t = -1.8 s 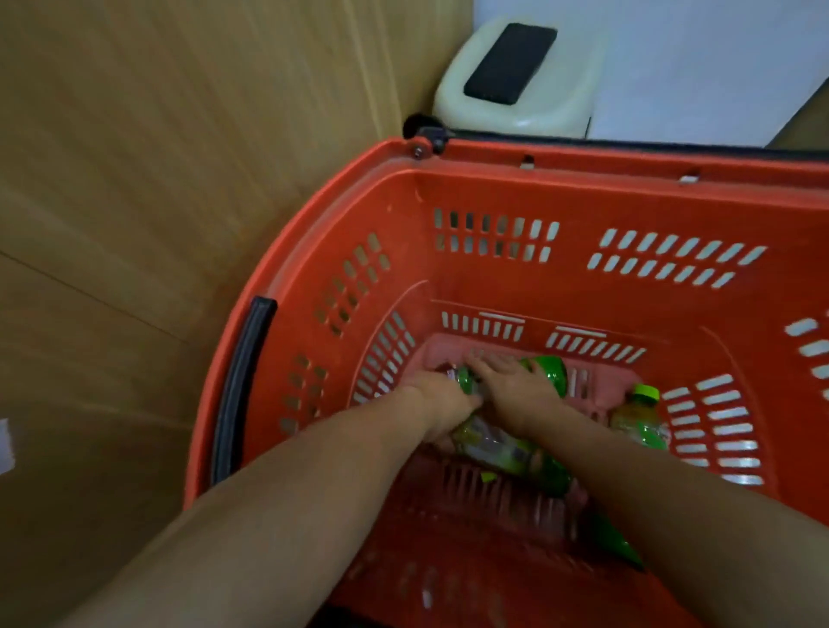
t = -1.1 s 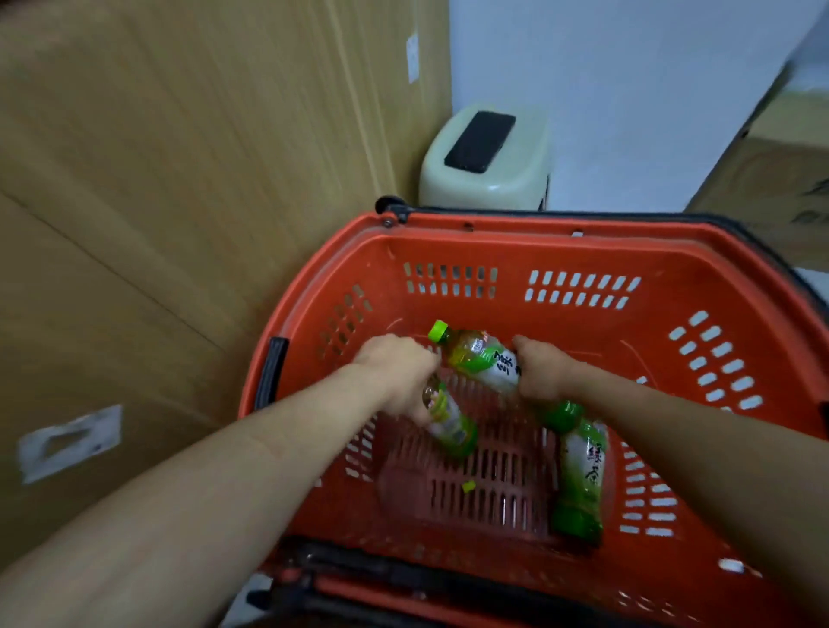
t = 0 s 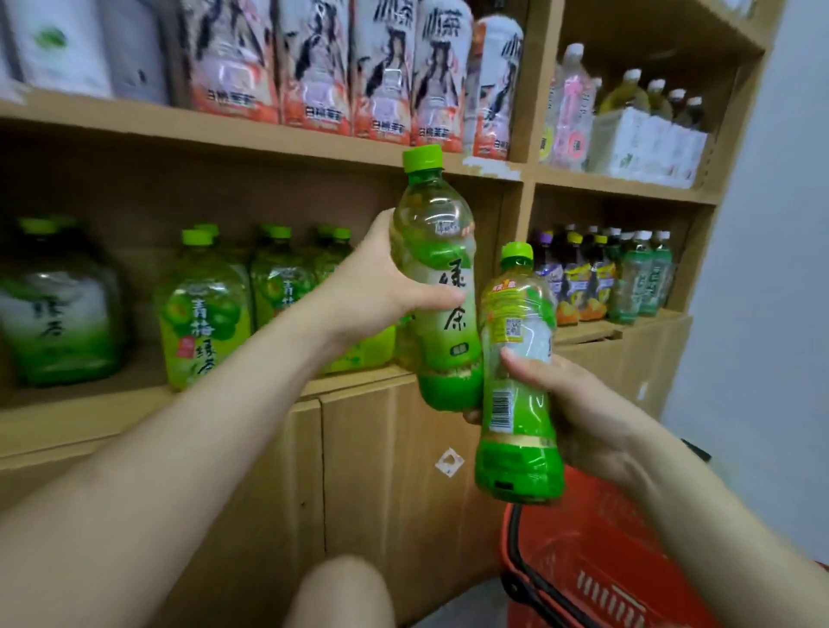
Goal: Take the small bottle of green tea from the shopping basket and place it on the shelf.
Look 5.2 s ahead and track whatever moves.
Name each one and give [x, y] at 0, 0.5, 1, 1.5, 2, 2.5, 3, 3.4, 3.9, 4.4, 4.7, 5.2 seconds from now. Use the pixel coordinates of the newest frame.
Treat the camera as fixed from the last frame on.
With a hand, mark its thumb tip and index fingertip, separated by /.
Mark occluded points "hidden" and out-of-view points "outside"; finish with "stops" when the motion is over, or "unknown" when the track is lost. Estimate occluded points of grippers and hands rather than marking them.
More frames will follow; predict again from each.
small green tea bottle: [438, 278] [125, 296] [6, 336] stops
small green tea bottle: [518, 375] [288, 310] [102, 325] stops
large green plum tea bottle: [359, 350] [359, 350] [359, 350] [359, 350] [333, 335] [337, 330] [303, 300] [300, 298] [296, 297] [304, 292] stops
large green plum tea bottle: [416, 329] [416, 329] [416, 329] [416, 329] [416, 329] [416, 329] [416, 329] [416, 329] [416, 329] [413, 329] [420, 334] [397, 303]
large green plum tea bottle: [205, 315] [205, 315] [205, 315] [205, 315] [205, 315] [205, 315] [208, 317] [221, 316] [221, 310] stops
left hand: [468, 307]/[432, 229] [180, 287]/[83, 189] [48, 338]/outside [19, 311]/outside [269, 358]/[273, 326] [248, 339]/[258, 294] [248, 315]/[241, 242] [217, 311]/[238, 234] [215, 321]/[246, 247] [366, 356]/[375, 330] [406, 364]/[407, 311] [420, 317]/[384, 248]
right hand: [494, 366]/[466, 357] [251, 311]/[282, 281] [41, 351]/[131, 298] [132, 349]/[190, 277] [318, 370]/[314, 302] [311, 353]/[326, 300] [269, 315]/[346, 293] [264, 317]/[338, 296] [268, 323]/[336, 293] [413, 343]/[436, 308] [445, 348]/[440, 309] [382, 297]/[421, 235]

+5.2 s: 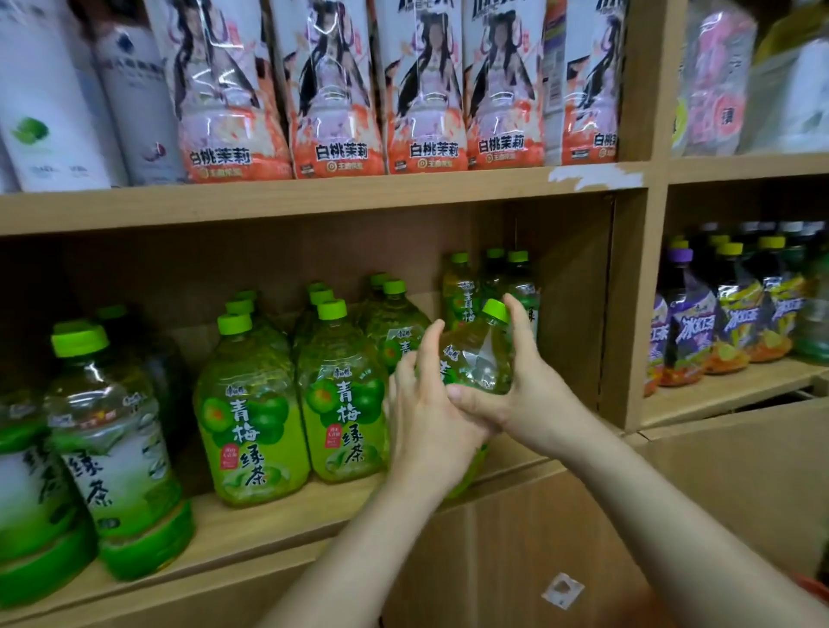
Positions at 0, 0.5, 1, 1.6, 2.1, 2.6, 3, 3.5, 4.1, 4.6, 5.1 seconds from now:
small green tea bottle: [29, 486] [29, 486] [29, 486] [29, 486] [29, 486] [15, 479] [310, 408] [461, 388] [524, 349] [489, 322] [493, 317]
small green tea bottle: [117, 453] [117, 453] [117, 453] [127, 449] [169, 454] [319, 436] [480, 373] [526, 359] [569, 375] [569, 354] [554, 340]
large green plum tea bottle: [469, 388] [448, 375] [422, 374] stops
left hand: [504, 412]/[444, 315] [364, 410]/[333, 321] [356, 421]/[338, 332] [127, 406]/[95, 337] [65, 453]/[64, 403] [50, 471]/outside [333, 431]/[263, 307] [481, 401]/[433, 309] [546, 384]/[513, 346] [497, 356]/[469, 340] [511, 342]/[481, 319]
right hand: [444, 393]/[495, 289] [461, 378]/[446, 306] [432, 372]/[448, 319] [241, 507]/[232, 432] [82, 518]/[145, 439] [245, 485]/[305, 386] [459, 397]/[487, 326] [525, 370]/[535, 332] [550, 424]/[580, 369] [560, 396]/[597, 368] [548, 374]/[580, 349]

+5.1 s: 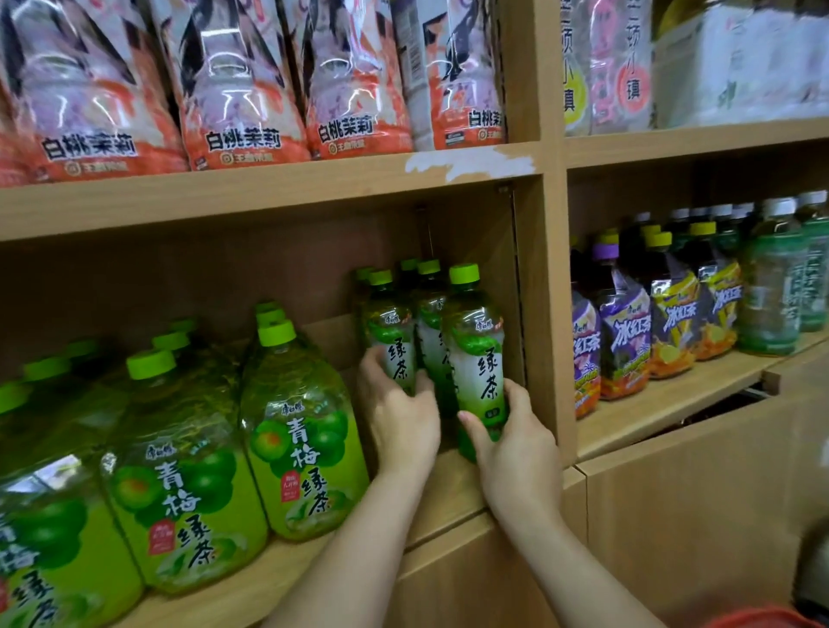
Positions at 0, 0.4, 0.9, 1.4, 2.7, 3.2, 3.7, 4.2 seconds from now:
small green tea bottle: [391, 346] [378, 356] stops
small green tea bottle: [477, 363] [467, 350] stops
small green tea bottle: hidden hidden hidden outside outside [545, 574] [414, 389] [411, 375]
left hand: [422, 372]/[386, 346] [477, 381]/[447, 361] [572, 483]/[602, 474] outside outside outside/[532, 531] [442, 407]/[389, 377] [423, 407]/[372, 369]
right hand: [462, 409]/[501, 374] [479, 419]/[495, 369] [646, 610]/[614, 527] outside outside outside/[576, 528] [502, 536]/[491, 483] [489, 534]/[550, 465]

